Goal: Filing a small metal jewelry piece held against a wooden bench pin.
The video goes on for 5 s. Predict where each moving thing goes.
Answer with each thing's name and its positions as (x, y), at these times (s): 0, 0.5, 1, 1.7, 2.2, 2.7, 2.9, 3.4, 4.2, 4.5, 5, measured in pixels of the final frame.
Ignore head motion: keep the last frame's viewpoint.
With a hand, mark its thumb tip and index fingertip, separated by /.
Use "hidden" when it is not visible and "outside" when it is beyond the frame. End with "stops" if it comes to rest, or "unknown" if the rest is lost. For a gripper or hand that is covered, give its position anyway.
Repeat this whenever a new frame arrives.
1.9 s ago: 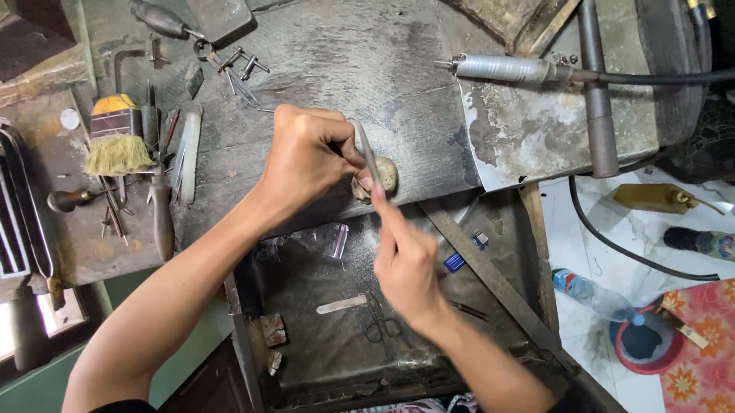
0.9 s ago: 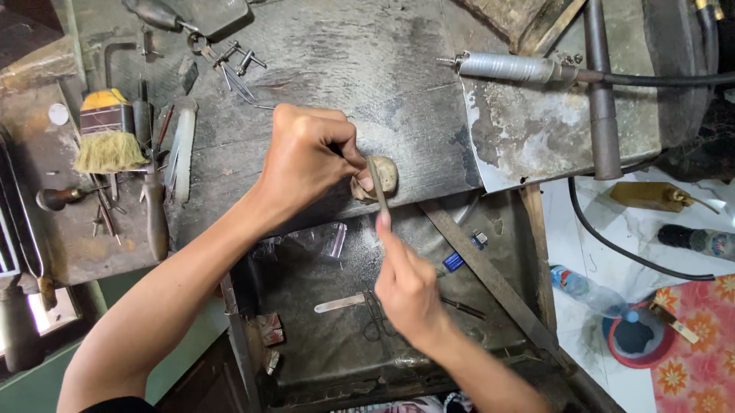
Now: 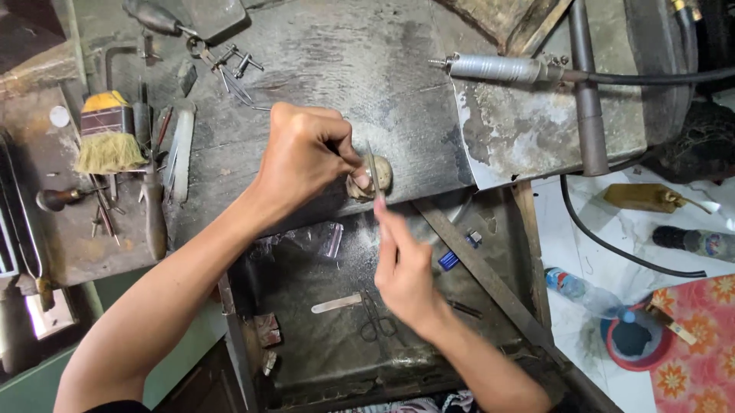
slim metal hand file: (374, 177) (362, 149) (365, 150) (381, 205) (384, 203) (381, 201) (368, 160) (362, 154) (391, 193) (356, 135) (367, 144)
right hand: (384, 227)/(369, 207) (386, 198)/(367, 180) (387, 205)/(369, 180) (392, 259)/(395, 227) (391, 251)/(389, 221) (391, 249)/(385, 220) (382, 213)/(371, 187) (383, 206)/(367, 177) (393, 240)/(389, 207) (388, 185)/(368, 157) (390, 195)/(376, 158)

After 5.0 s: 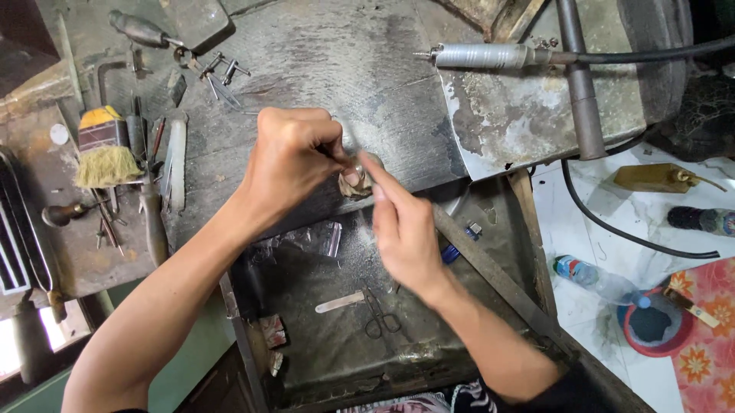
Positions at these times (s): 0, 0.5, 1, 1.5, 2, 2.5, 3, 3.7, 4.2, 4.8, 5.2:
slim metal hand file: (354, 142) (357, 148) (358, 151) (368, 175) (371, 197) (373, 178) (391, 170) (416, 184) (426, 185) (416, 186) (401, 188)
small silver ring: (357, 169) (360, 170) (358, 169) (361, 165) (365, 168) (362, 160) (354, 195) (391, 229) stops
left hand: (353, 169)/(338, 165) (353, 162)/(338, 166) (357, 167)/(336, 163) (361, 166)/(336, 149) (361, 166)/(342, 156) (360, 147)/(334, 145) (358, 203)/(352, 190) (391, 239)/(381, 209) (391, 237)/(386, 220) (387, 229)/(377, 201) (393, 230)/(389, 207)
right hand: (380, 192)/(364, 155) (384, 194)/(369, 157) (379, 211)/(366, 175) (378, 229)/(370, 193) (375, 256)/(372, 218) (378, 240)/(377, 202) (413, 229)/(402, 192) (391, 234)/(394, 218) (390, 233)/(399, 216) (395, 229)/(394, 226) (389, 236)/(391, 236)

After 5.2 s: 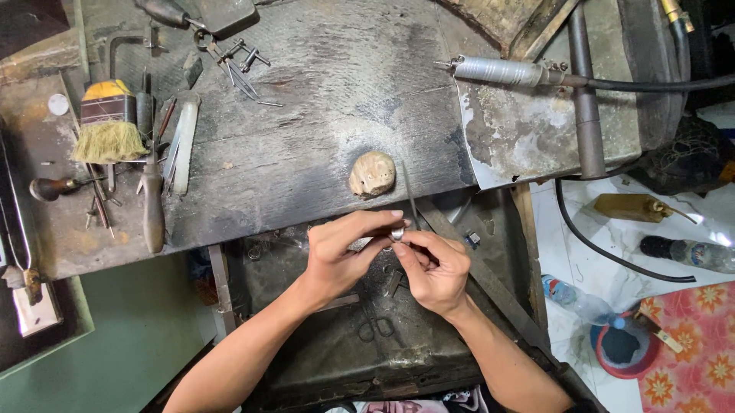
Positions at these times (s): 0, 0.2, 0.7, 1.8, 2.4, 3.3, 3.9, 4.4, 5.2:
slim metal hand file: (410, 196) (436, 193) (419, 187) (382, 201) (364, 153) (379, 166) (383, 202) (372, 169) (374, 185)
small silver ring: (397, 233) (396, 232) (369, 189) (375, 181) stops
left hand: (399, 237)/(400, 213) (396, 233)/(399, 216) (373, 199)/(367, 177) (371, 186)/(369, 175) (374, 194)/(366, 174) stops
right hand: (394, 242)/(396, 242) (397, 241)/(404, 236) (416, 242)/(424, 205) (377, 253)/(377, 223) (390, 209)/(371, 192) (389, 220)/(374, 204) (384, 246)/(371, 234) (384, 221)/(369, 207) (384, 229)/(371, 211)

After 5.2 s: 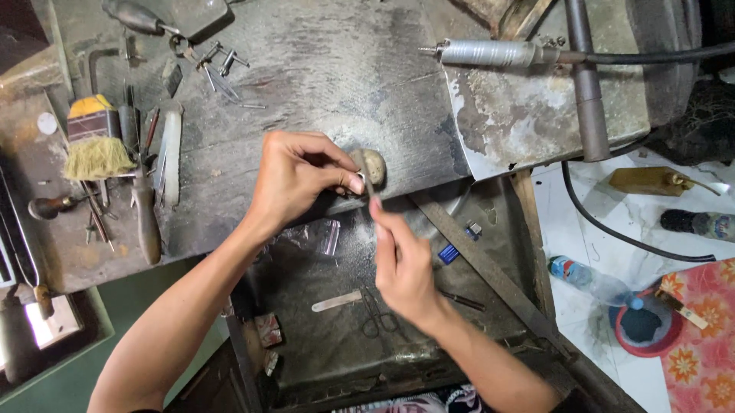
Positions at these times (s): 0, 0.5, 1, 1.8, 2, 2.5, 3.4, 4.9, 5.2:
slim metal hand file: (366, 179) (351, 155) (373, 180) (372, 182) (370, 184) (352, 158) (372, 184) (359, 165) (375, 192)
right hand: (380, 224)/(366, 206) (379, 213)/(360, 194) (388, 232)/(374, 217) (387, 232)/(372, 220) (382, 229)/(366, 216) (381, 213)/(359, 197) (390, 229)/(374, 213) (384, 216)/(368, 208) (393, 242)/(377, 235)

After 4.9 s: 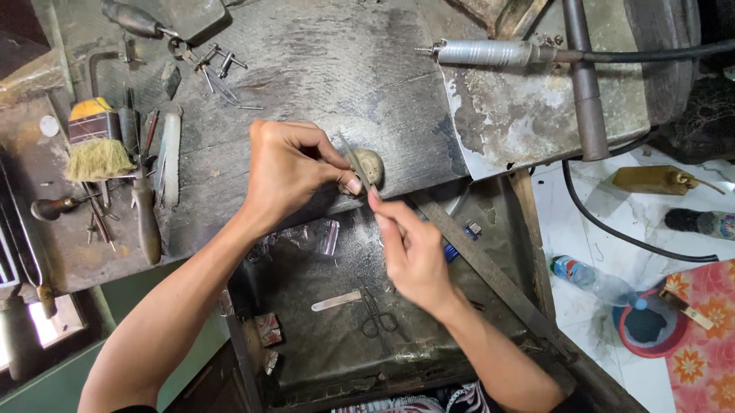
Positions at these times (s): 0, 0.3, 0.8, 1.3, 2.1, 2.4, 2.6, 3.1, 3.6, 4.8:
slim metal hand file: (356, 166) (372, 193) (351, 163) (347, 159) (355, 168) (357, 175) (372, 193) (374, 197) (363, 173) (360, 174)
left hand: (365, 185)/(350, 165) (365, 183)/(349, 164) (366, 184)/(348, 168) (367, 181)/(349, 167) (364, 177)/(350, 173) (365, 179)/(348, 176) (360, 175)/(345, 173) (348, 167)/(342, 168) (359, 180)/(344, 172) (362, 179)/(345, 173)
right hand: (381, 217)/(364, 209) (390, 243)/(374, 236) (383, 216)/(359, 204) (379, 215)/(358, 198) (382, 217)/(361, 202) (382, 225)/(362, 212) (390, 242)/(374, 228) (377, 252)/(373, 236) (386, 218)/(363, 204) (386, 219)/(363, 205)

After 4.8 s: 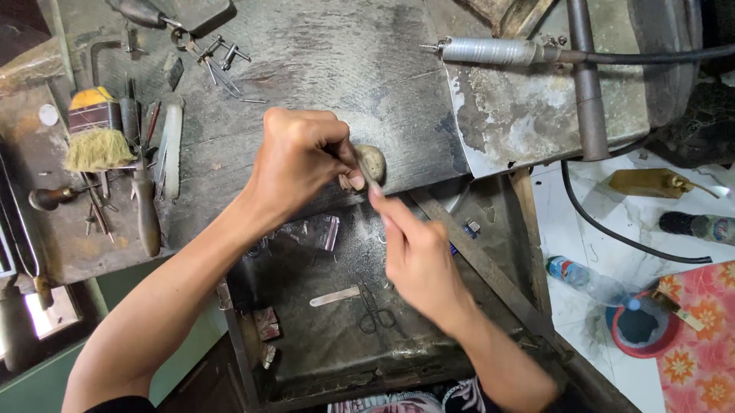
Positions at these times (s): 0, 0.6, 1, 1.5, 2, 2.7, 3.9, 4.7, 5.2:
slim metal hand file: (364, 170) (397, 168) (396, 181) (392, 185) (393, 186) (397, 188) (393, 188) (374, 170) (362, 146)
small silver ring: (361, 177) (367, 201) (378, 213) (378, 211) (377, 212) (378, 218) (364, 164) (365, 160) (365, 168)
left hand: (366, 175)/(349, 168) (367, 201)/(362, 197) (381, 216)/(374, 207) (377, 218)/(370, 191) (377, 219)/(365, 187) (382, 218)/(373, 192) (360, 175)/(360, 158) (364, 166)/(357, 156) (366, 170)/(360, 159)
right hand: (389, 215)/(366, 200) (397, 213)/(390, 199) (392, 218)/(387, 207) (384, 220)/(383, 215) (387, 225)/(381, 216) (381, 231)/(381, 227) (400, 252)/(402, 222) (377, 222)/(370, 205) (377, 207)/(369, 185)

